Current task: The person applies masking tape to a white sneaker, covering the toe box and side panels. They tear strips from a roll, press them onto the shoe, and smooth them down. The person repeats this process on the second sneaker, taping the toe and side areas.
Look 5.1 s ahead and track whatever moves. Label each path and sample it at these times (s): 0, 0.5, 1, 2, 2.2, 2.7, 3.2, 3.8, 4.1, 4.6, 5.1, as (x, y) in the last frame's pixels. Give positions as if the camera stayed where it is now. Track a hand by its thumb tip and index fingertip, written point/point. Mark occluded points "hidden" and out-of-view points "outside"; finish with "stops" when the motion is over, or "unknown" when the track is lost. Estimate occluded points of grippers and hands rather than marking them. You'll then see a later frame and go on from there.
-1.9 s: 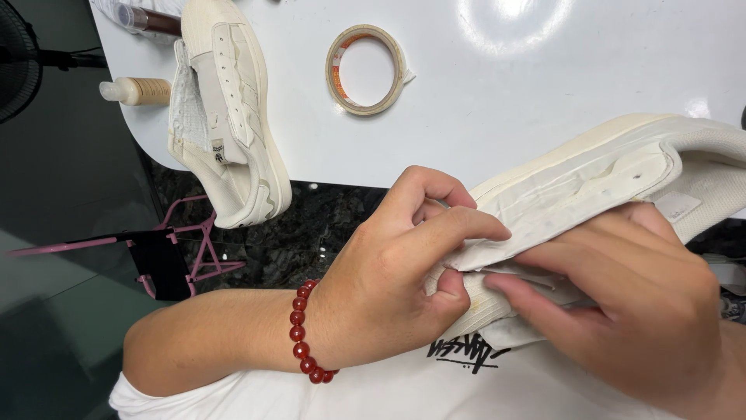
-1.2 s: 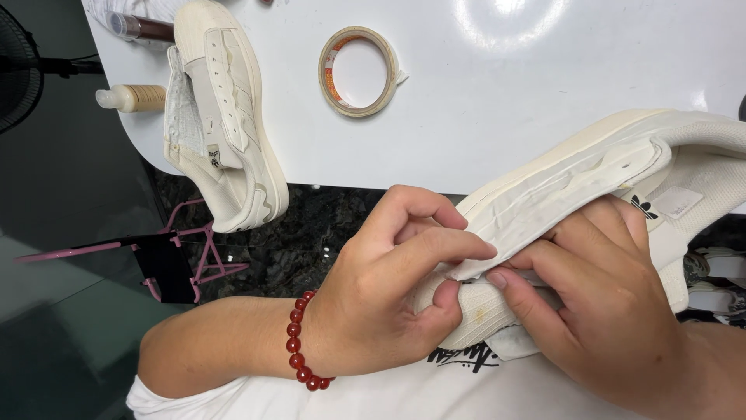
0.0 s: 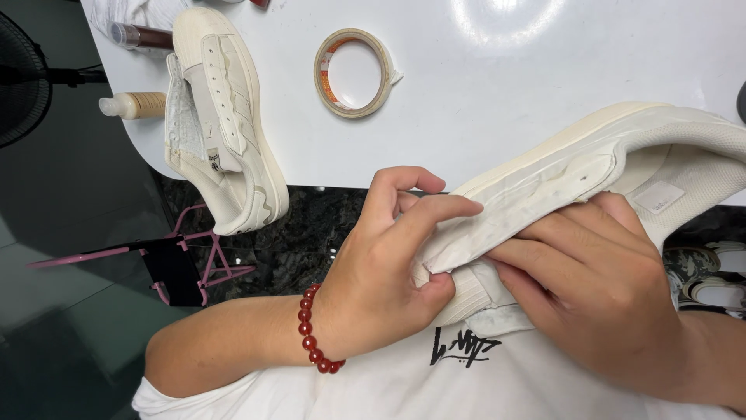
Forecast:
white sneaker with taped side panels: (571, 201) (561, 203) (560, 205) (555, 200) (555, 201) (565, 190) (564, 187) (558, 186) (551, 177) stops
left hand: (443, 276)/(473, 211) (433, 265)/(454, 208) (431, 255)/(445, 241) (441, 267)/(440, 260) (436, 260)/(431, 250) (436, 258)/(423, 244) (429, 253)/(416, 246) (441, 263)/(443, 222) (419, 226)/(432, 199) (423, 234)/(438, 208) (426, 242)/(438, 195)
right hand: (496, 264)/(494, 243) (495, 283)/(470, 256) (501, 284)/(467, 267) (493, 269)/(463, 261) (486, 280)/(468, 266) (509, 267)/(505, 243) (492, 285)/(490, 261) (482, 288)/(466, 249) (489, 247)/(475, 224) (470, 266)/(452, 234) (472, 255)/(463, 231)

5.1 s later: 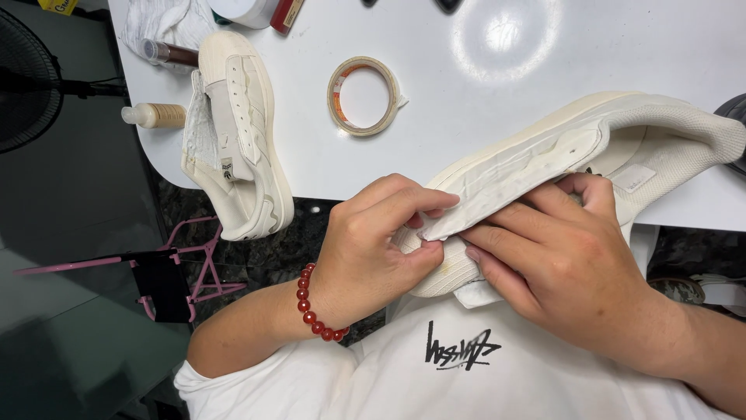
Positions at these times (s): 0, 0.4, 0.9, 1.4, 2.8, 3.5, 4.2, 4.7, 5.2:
white sneaker with taped side panels: (557, 183) (557, 182) (554, 184) (552, 185) (552, 186) (547, 177) (580, 179) (580, 176) (575, 172)
left hand: (436, 241)/(452, 195) (439, 240)/(452, 204) (438, 244)/(450, 206) (439, 237)/(454, 187) (441, 232)/(452, 185) (422, 207)/(416, 180) (459, 264)/(450, 209) (461, 277)/(453, 229) (458, 270)/(442, 221)
right hand: (479, 256)/(471, 233) (485, 238)/(483, 218) (491, 252)/(484, 226) (488, 249)/(487, 232) (480, 253)/(477, 226) (490, 205)/(474, 185) (514, 197)/(491, 162) (526, 211)/(493, 172) (534, 197)/(497, 165)

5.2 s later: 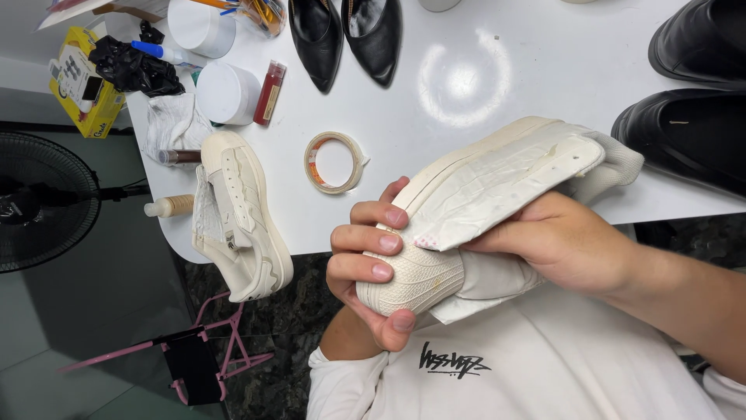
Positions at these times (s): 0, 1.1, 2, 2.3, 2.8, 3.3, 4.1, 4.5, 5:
white sneaker with taped side panels: (492, 210) (481, 212) (480, 213) (478, 212) (453, 210) (482, 217) (489, 190) stops
narrow tape roll with orange core: (333, 162) (333, 162) (333, 162) (333, 162) (333, 162) (333, 162) (334, 176) (411, 219) (402, 246)
left hand: (410, 315)/(385, 275) (382, 297)/(364, 258) (394, 300)/(374, 266) (392, 296)/(369, 260) (354, 266)/(341, 230) (384, 145)/(400, 116) (351, 201)/(344, 196) (432, 275)/(413, 260) (436, 289)/(414, 283)
right hand: (471, 235)/(438, 212) (479, 239)/(452, 224) (453, 271)/(429, 241) (457, 261)/(428, 231) (448, 274)/(431, 225) (470, 289)/(455, 232) (529, 129)/(535, 88) (446, 277)/(425, 226) (444, 265)/(441, 257)

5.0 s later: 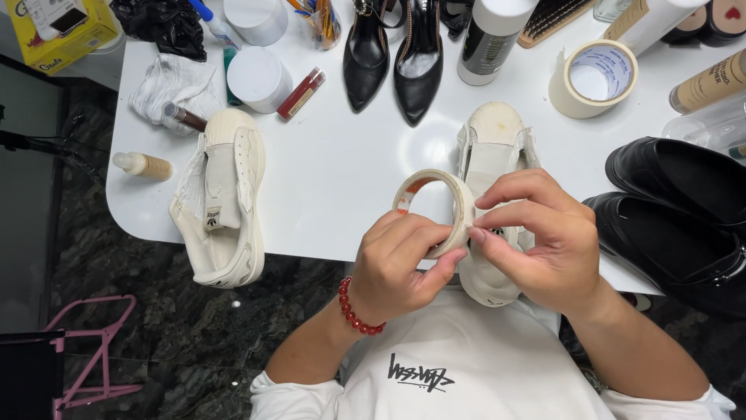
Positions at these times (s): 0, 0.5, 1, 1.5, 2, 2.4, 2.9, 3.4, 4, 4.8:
white sneaker with taped side panels: (495, 204) (495, 204) (495, 204) (495, 204) (495, 204) (495, 204) (495, 204) (495, 204) (495, 204) (500, 187)
narrow tape roll with orange core: (434, 213) (423, 223) (416, 230) (406, 221) (410, 201) (376, 188) (348, 178) (343, 180) stops
short strip of masking tape: hidden (470, 226) (464, 229) (466, 221) (473, 208) (479, 199) (516, 167) (533, 196) (495, 218) (503, 205)
left hand: (461, 251)/(449, 237) (463, 267)/(435, 208) (450, 260)/(439, 212) (432, 231)/(437, 224) (439, 214)/(440, 210) (407, 181)/(413, 177) (381, 194)/(388, 163) (517, 195)/(519, 158) (461, 141)/(438, 106) (496, 216)/(464, 165)
right hand: (475, 231)/(481, 218) (496, 220)/(494, 214) (509, 216)/(511, 210) (490, 215)/(516, 155) (457, 222)/(461, 215) (481, 216)/(490, 214) (528, 186)/(517, 167) (535, 215)/(535, 202) (502, 236)/(501, 218) (521, 226)/(518, 218)

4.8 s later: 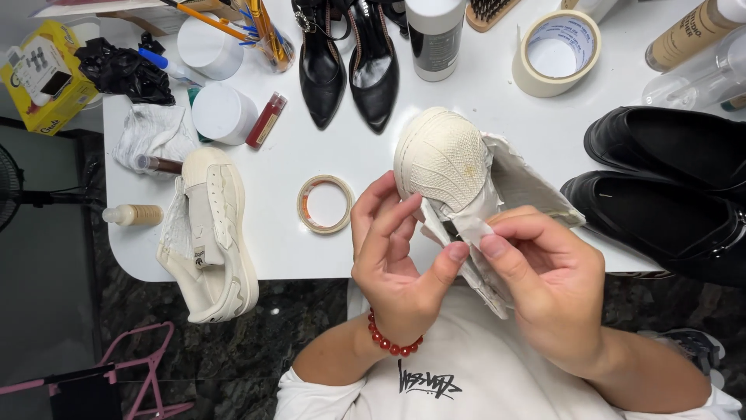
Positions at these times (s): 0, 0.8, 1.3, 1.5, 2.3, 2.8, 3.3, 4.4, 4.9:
white sneaker with taped side panels: (472, 204) (474, 220) (471, 228) (469, 224) (461, 243) (460, 244) (462, 241) (473, 241) (475, 245)
short strip of masking tape: (471, 229) (461, 250) (462, 259) (462, 254) (460, 280) (464, 272) (448, 273) (446, 281) (450, 284)
left hand: (460, 246)/(419, 197) (453, 269)/(429, 240) (453, 274)/(430, 255) (452, 268)/(444, 239) (436, 276)/(429, 274) (431, 268)/(422, 275) (439, 286)/(434, 282) (436, 288)/(441, 252) (442, 294)/(447, 260)
right hand: (492, 249)/(488, 240) (476, 255)/(486, 248) (476, 278)/(486, 263) (480, 277)/(482, 258) (465, 288)/(480, 237) (454, 287)/(489, 253) (454, 281)/(459, 273) (453, 284)/(462, 272) (454, 287)/(470, 278)

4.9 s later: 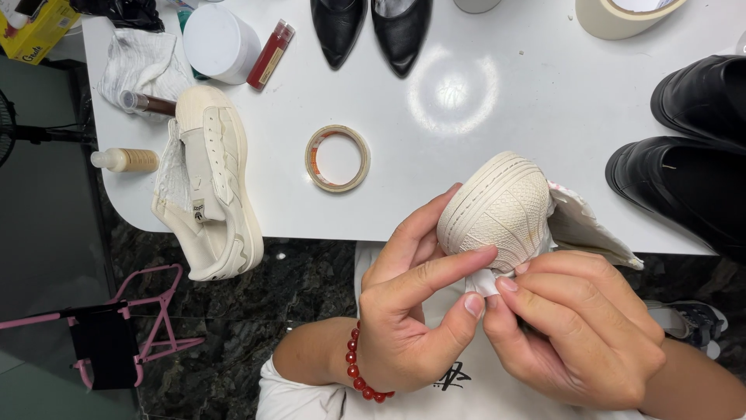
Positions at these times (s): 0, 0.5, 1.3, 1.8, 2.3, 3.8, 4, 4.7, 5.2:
white sneaker with taped side panels: (515, 228) (520, 236) (521, 238) (514, 242) (510, 243) (497, 233) (494, 234) (489, 230) (488, 230)
short strip of masking tape: (484, 282) (477, 285) (478, 288) (479, 297) (477, 300) (466, 286) (459, 287) (450, 281) (450, 281)
left hand: (473, 293)/(484, 256) (463, 300)/(444, 284) (459, 295)/(466, 277) (442, 288)/(458, 273) (445, 277)/(438, 272) (443, 284)/(436, 279) (439, 281)/(432, 277) (433, 283)/(428, 272) (435, 273)/(430, 272)
right hand: (487, 282)/(509, 279) (481, 290)/(502, 282) (478, 292)/(497, 285) (485, 322)/(499, 305) (491, 320)/(495, 305) (484, 294)/(473, 281) (482, 298)/(471, 285) (484, 304)/(472, 286) (476, 301)/(478, 288)

